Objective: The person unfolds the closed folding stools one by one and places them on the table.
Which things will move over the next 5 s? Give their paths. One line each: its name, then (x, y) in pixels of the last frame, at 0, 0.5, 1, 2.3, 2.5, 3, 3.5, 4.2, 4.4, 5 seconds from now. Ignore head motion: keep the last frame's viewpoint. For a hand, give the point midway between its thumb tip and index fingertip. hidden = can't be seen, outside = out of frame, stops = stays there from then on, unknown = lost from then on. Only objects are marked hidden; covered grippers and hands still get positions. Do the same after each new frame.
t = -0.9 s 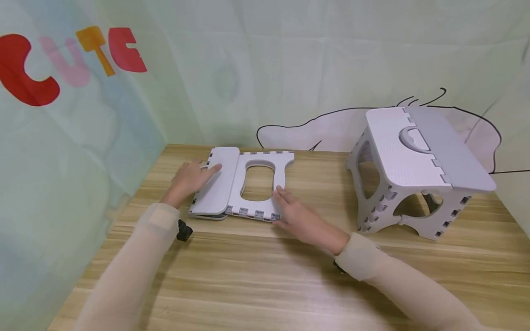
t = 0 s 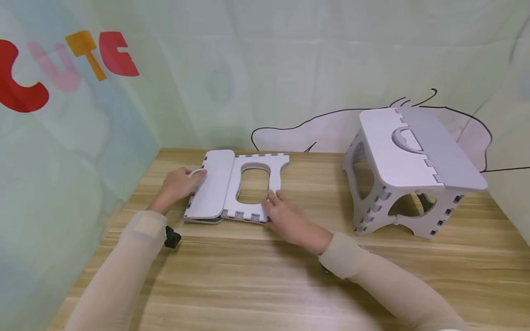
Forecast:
white and grey folding stool: (231, 188) (231, 187) (231, 184) (236, 173) (238, 171) (244, 166) (252, 161) (261, 158) (265, 157) (271, 154)
left hand: (189, 172) (187, 172) (187, 168) (189, 144) (190, 140) (196, 129) (207, 117) (224, 107) (230, 107) (244, 103)
right hand: (254, 211) (255, 211) (255, 211) (259, 208) (260, 208) (263, 207) (266, 206) (271, 206) stops

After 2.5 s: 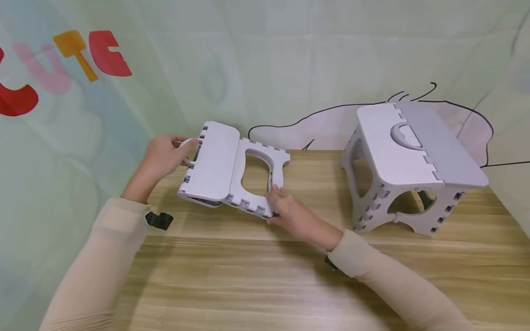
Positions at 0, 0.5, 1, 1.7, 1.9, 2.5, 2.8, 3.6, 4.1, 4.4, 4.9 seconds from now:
white and grey folding stool: (234, 171) (240, 166) (247, 161) (257, 157) (260, 156) (267, 154) (270, 153) (279, 152) (288, 151) (295, 152) (296, 153)
left hand: (185, 140) (190, 129) (201, 116) (218, 107) (223, 106) (238, 102) (246, 101) (268, 105) (283, 109) (291, 109) (297, 107)
right hand: (257, 208) (260, 206) (264, 205) (269, 205) (270, 205) (272, 206) (273, 206) (276, 206) (279, 206) stops

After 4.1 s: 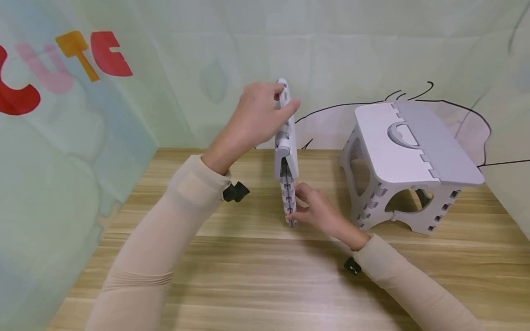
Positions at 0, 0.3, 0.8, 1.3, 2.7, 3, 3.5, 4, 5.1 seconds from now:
left hand: (281, 108) (289, 108) (295, 106) (285, 99) (280, 184) (281, 190) (280, 191) (277, 190) (265, 187)

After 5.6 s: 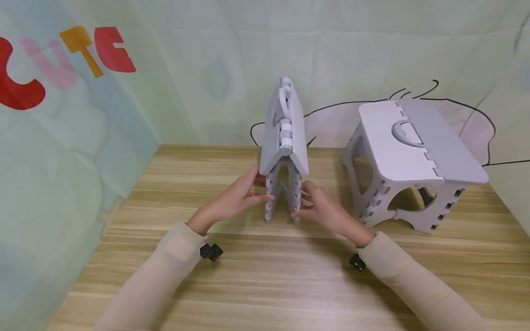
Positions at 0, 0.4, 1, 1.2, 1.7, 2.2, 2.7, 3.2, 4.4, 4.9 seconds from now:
white and grey folding stool: (284, 151) (282, 150) (279, 151) (277, 151) (274, 152) (270, 153) (269, 154) (267, 155) (262, 157) (261, 158)
left hand: (262, 183) (259, 183) (252, 184) (250, 183) (246, 182) (242, 181) (238, 181) (235, 181) (228, 181) (227, 180)

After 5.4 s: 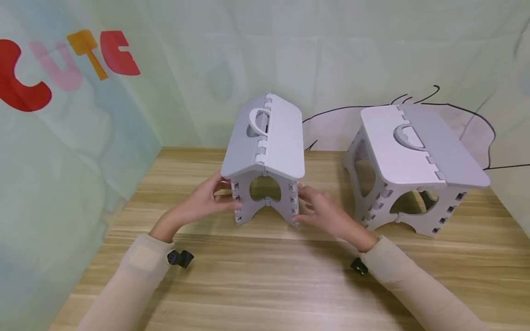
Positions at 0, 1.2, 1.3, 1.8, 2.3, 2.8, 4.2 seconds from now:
left hand: (231, 185) (231, 129) (237, 127) (248, 124) (247, 124) (247, 125) (248, 130)
right hand: (282, 204) (288, 133) (280, 129) (264, 125) unknown

